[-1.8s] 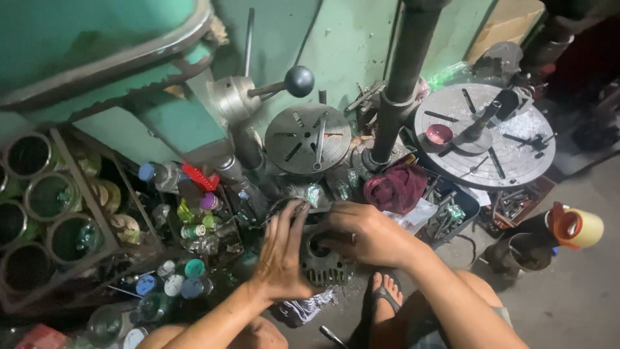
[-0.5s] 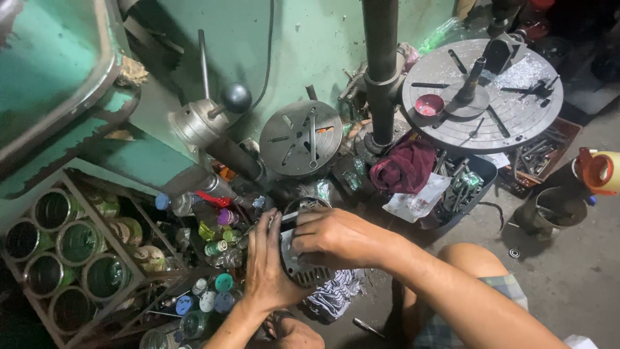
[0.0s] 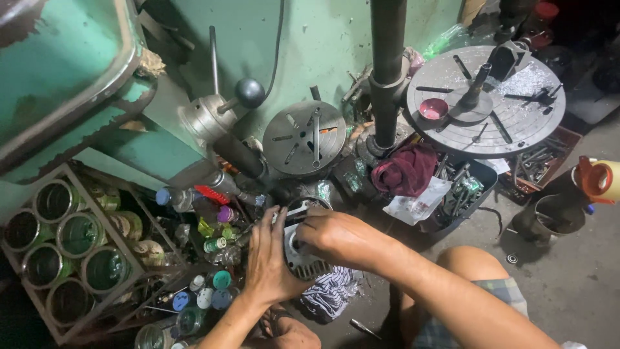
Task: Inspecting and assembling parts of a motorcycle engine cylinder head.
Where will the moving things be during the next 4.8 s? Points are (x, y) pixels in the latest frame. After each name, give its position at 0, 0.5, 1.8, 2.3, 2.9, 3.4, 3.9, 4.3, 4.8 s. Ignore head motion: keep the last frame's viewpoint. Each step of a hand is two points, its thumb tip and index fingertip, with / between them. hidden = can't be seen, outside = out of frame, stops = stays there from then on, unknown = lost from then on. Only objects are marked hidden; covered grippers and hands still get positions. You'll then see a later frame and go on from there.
finned metal cylinder head: (306, 246) (306, 246) (315, 247) (305, 242) (320, 229) (317, 226) stops
left hand: (315, 275)/(283, 209) (311, 276)/(285, 209) (315, 283)/(292, 214) (316, 278)/(284, 209) (314, 270)/(295, 212) (305, 252)/(294, 206) (308, 254)/(298, 208) (314, 251)/(300, 208) (323, 253)/(304, 207)
right hand: (310, 248)/(311, 240) (309, 250)/(306, 244) (312, 251)/(320, 206) (322, 223)/(321, 208) (358, 212)/(323, 203) (358, 199)/(320, 200) (358, 201)/(319, 201) (358, 201)/(318, 204) (359, 192)/(324, 197)

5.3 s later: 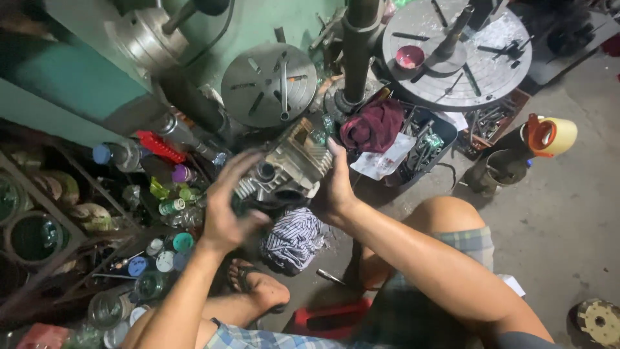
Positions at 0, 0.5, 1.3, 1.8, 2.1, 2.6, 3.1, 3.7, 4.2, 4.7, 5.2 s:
finned metal cylinder head: (288, 171) (264, 208) (237, 194) (220, 197) (228, 199) (228, 199) (234, 203) (225, 196) (224, 194) (276, 185) (294, 192)
metal air blow gun: hidden hidden hidden (343, 160) (271, 240) (268, 231) (273, 239) (348, 159) (337, 220) hidden hidden
left hand: (271, 219)/(259, 151) (251, 195)/(263, 193) (191, 190)/(235, 179) (181, 189)/(228, 174) (177, 191)/(223, 176) (182, 194)/(216, 182) (184, 195)/(219, 184) (178, 188)/(207, 183) (176, 190)/(207, 177) (280, 192)/(243, 157) (277, 209)/(279, 193)
right hand: (329, 136)/(297, 140) (298, 140)/(281, 158) unknown

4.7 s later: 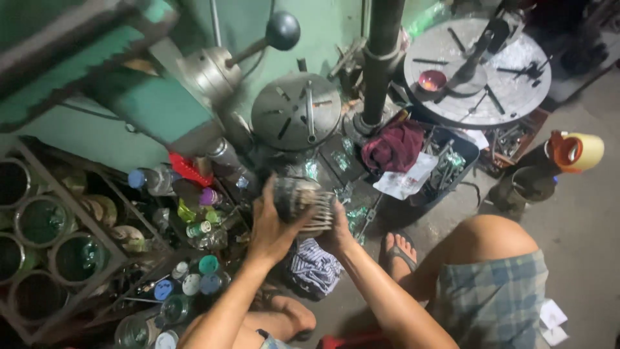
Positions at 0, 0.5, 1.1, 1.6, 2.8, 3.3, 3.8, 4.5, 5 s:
finned metal cylinder head: (304, 205) (323, 210) (314, 194) (301, 197) (272, 215) (272, 204) (275, 210) (275, 218) (277, 216)
metal air blow gun: hidden hidden hidden hidden (348, 218) (363, 164) (300, 282) (292, 269) (296, 267)
left hand: (313, 210)/(276, 177) (310, 225)/(312, 211) (318, 220)/(271, 168) (288, 208)/(278, 174) (223, 216)/(260, 206) (222, 201)/(257, 189) (226, 205)/(262, 194) (224, 213)/(263, 199) (230, 212)/(264, 204)
right hand: (342, 192)/(315, 192) (362, 183)/(332, 193) (358, 175)/(326, 174) (352, 160)/(315, 156) (344, 223)/(350, 229) (348, 166)/(351, 165) (308, 287)/(290, 295) (299, 258)/(285, 275) (299, 253)/(295, 270)

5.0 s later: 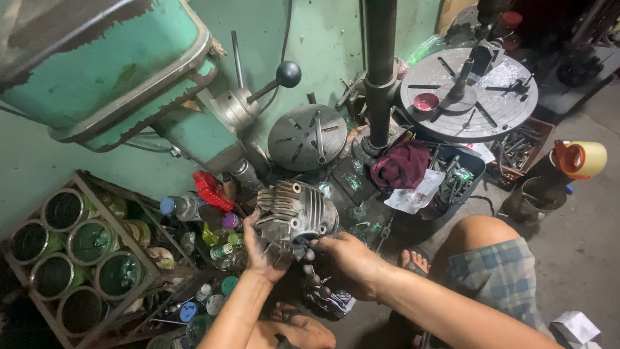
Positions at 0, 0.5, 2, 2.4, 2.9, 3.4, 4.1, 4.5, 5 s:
finned metal cylinder head: (295, 216) (297, 215) (316, 227) (332, 267) (330, 272) (325, 264) (345, 247) (351, 243) (353, 242)
left hand: (256, 213)/(283, 206) (260, 214)/(284, 205) (311, 226)/(306, 196) (340, 295)/(329, 212) (331, 304)/(329, 223) (333, 296)/(315, 220) (333, 274)/(327, 222) (342, 267)/(338, 224) (348, 261)/(338, 224)
right hand: (316, 243)/(313, 257) (319, 248)/(324, 268) (346, 200)/(347, 206) (334, 265)/(327, 242) (337, 276)/(324, 265) (323, 262)/(321, 241) (371, 234)/(348, 233) (377, 232)/(353, 233) (379, 232)/(355, 230)

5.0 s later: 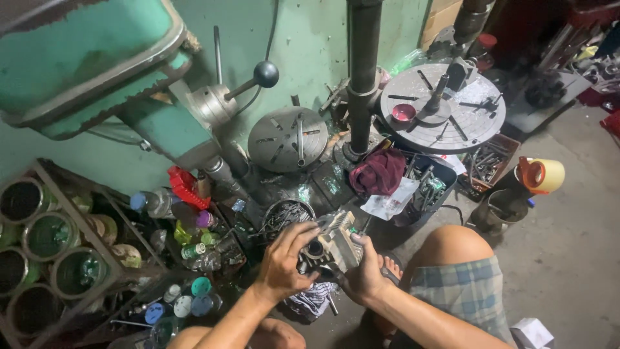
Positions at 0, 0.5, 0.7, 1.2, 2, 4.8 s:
thin steel engine valve: hidden hidden (297, 241) (283, 223) (277, 157) (150, 191)
left hand: (325, 266)/(316, 229) (309, 247)/(309, 226) (306, 251)/(307, 241) (297, 229)/(298, 224) (281, 169)/(282, 164) (142, 194)/(138, 189)
right hand: (357, 238)/(333, 235) (357, 238)/(337, 219) (351, 241)/(331, 220) (347, 230)/(329, 220) (348, 226)/(330, 217) unknown

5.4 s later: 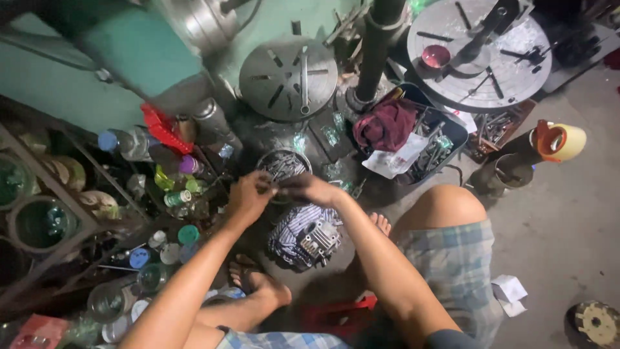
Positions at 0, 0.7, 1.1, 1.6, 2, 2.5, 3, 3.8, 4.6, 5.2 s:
steel drill chuck key: hidden hidden hidden hidden hidden (262, 166) (234, 160) (290, 127) (172, 156) (264, 113)
left hand: (276, 196)/(272, 182) (224, 185)/(215, 172) (216, 185)/(203, 169) (222, 181)/(209, 164) (221, 175)/(205, 158) (220, 151)/(232, 146) (220, 148)/(206, 121) (207, 136)/(225, 144) (205, 149)/(218, 142) (223, 140)/(223, 134)
right hand: (283, 194)/(278, 189) (310, 210)/(313, 211) (292, 223)/(295, 226) (263, 182)/(266, 187) (263, 176)/(263, 176) (276, 162)/(273, 163) (243, 154)/(241, 158) (310, 110)/(291, 120) (181, 166)/(180, 150) (258, 110)/(261, 126)

